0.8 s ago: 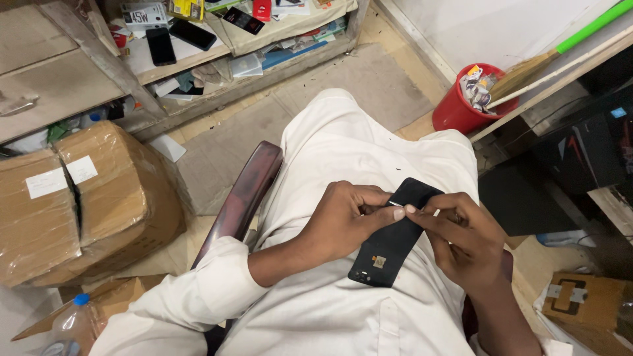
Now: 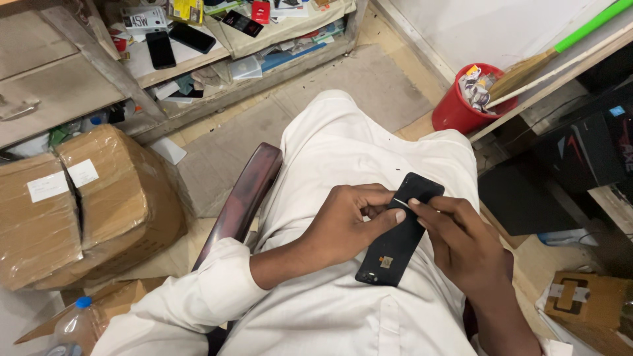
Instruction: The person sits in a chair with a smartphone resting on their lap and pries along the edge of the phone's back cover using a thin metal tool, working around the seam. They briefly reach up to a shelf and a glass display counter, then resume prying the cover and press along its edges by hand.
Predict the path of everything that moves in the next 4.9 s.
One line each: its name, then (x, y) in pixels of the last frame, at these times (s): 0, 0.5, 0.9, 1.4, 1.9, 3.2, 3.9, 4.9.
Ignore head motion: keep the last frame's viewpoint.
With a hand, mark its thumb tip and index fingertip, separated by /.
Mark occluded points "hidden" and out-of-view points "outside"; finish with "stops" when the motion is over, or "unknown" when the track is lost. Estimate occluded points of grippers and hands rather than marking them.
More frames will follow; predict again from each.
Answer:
thin metal tweezers: (405, 205) (406, 208) (405, 205) (403, 208) (399, 206) (409, 209) (407, 209) (421, 219)
right hand: (424, 220)/(415, 201) (418, 222)/(415, 202) (426, 224)/(414, 207) (427, 225)/(410, 211) (423, 224)/(407, 207) (426, 224)/(421, 206) (438, 223)/(418, 207) (423, 231)/(426, 208)

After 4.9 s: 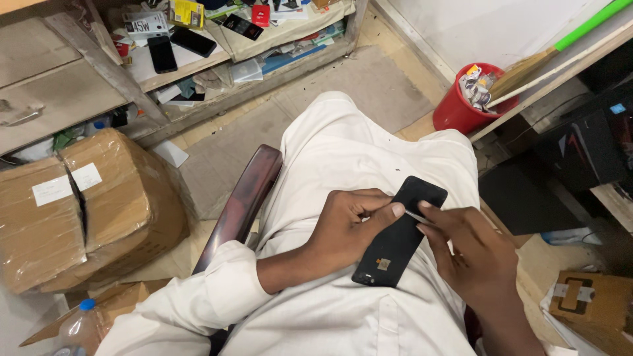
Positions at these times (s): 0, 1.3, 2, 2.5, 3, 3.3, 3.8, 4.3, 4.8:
thin metal tweezers: (419, 219) (438, 226) (424, 217) (422, 218) (415, 217) (413, 218) (418, 225) (417, 216) (420, 218)
left hand: (400, 207)/(395, 223) (406, 219)/(412, 214) (404, 215)/(410, 211) (404, 217)/(411, 215) (404, 218)/(409, 217) (405, 219)/(409, 222) (405, 220)/(410, 223) (406, 217)/(410, 222) (408, 220)/(414, 219)
right hand: (422, 230)/(424, 208) (444, 233)/(455, 226) (450, 229)/(444, 224) (446, 235)/(441, 224) (438, 238)/(429, 226) (436, 238)/(425, 226) (437, 241)/(429, 219) (439, 235)/(434, 215) (450, 241)/(437, 222)

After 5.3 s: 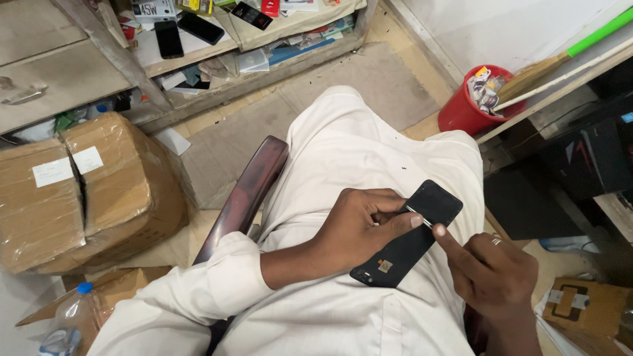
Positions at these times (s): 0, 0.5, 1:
right hand: (455, 245)/(440, 228) (442, 242)/(432, 225) (444, 243)/(430, 217)

